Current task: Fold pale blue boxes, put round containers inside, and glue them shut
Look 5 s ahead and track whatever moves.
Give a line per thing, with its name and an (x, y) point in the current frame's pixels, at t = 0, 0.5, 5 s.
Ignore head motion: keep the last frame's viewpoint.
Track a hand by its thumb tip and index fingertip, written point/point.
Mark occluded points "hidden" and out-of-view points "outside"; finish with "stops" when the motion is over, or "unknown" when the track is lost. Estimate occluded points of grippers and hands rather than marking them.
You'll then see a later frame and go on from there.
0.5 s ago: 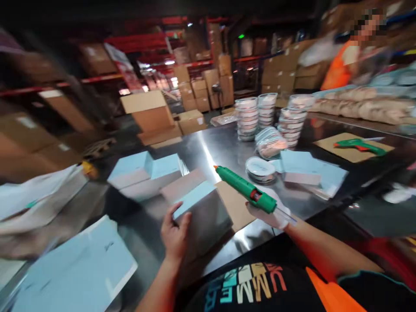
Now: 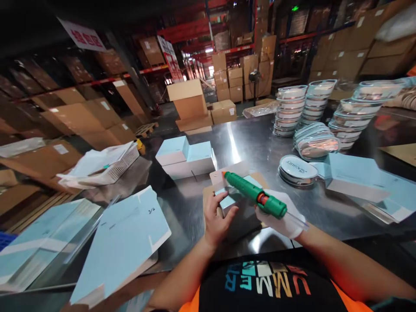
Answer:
green hot glue gun: (276, 192) (269, 191) (264, 187)
pale blue box: (234, 201) (232, 204) (197, 145)
left hand: (235, 206)/(227, 194) (220, 200)/(215, 192) (214, 222)/(215, 218)

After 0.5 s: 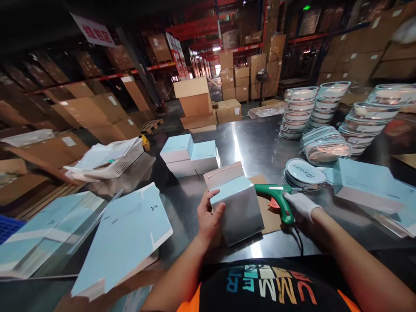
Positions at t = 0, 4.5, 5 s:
pale blue box: (235, 205) (201, 144) (201, 144)
pale blue box: hidden (237, 213) (232, 232)
left hand: (224, 201)/(219, 192) (219, 225)/(219, 221) (232, 249)/(231, 241)
right hand: (280, 187)/(287, 200) (288, 210)/(264, 203) (252, 234)/(262, 230)

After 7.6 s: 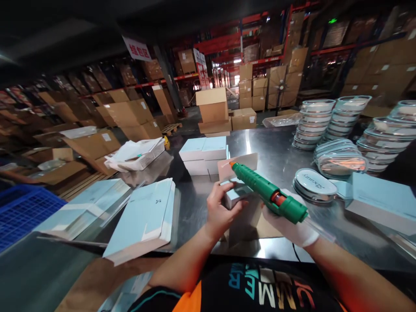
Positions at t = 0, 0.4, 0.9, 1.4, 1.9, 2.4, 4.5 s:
pale blue box: (242, 199) (245, 210) (252, 206) (249, 209) (253, 215) (242, 187) (242, 210)
left hand: (247, 199)/(236, 186) (233, 192)/(226, 182) (245, 201)/(238, 190) (246, 205)/(248, 198) (244, 216)/(257, 189) (225, 203)/(214, 183) (232, 216)/(226, 199)

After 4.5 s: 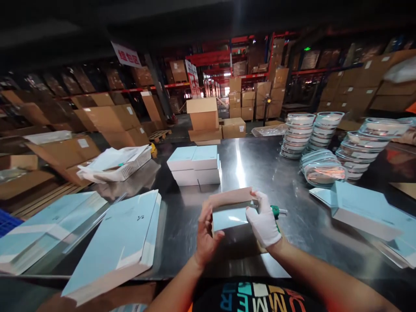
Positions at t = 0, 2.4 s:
left hand: (223, 231)/(216, 211) (229, 219)/(222, 207)

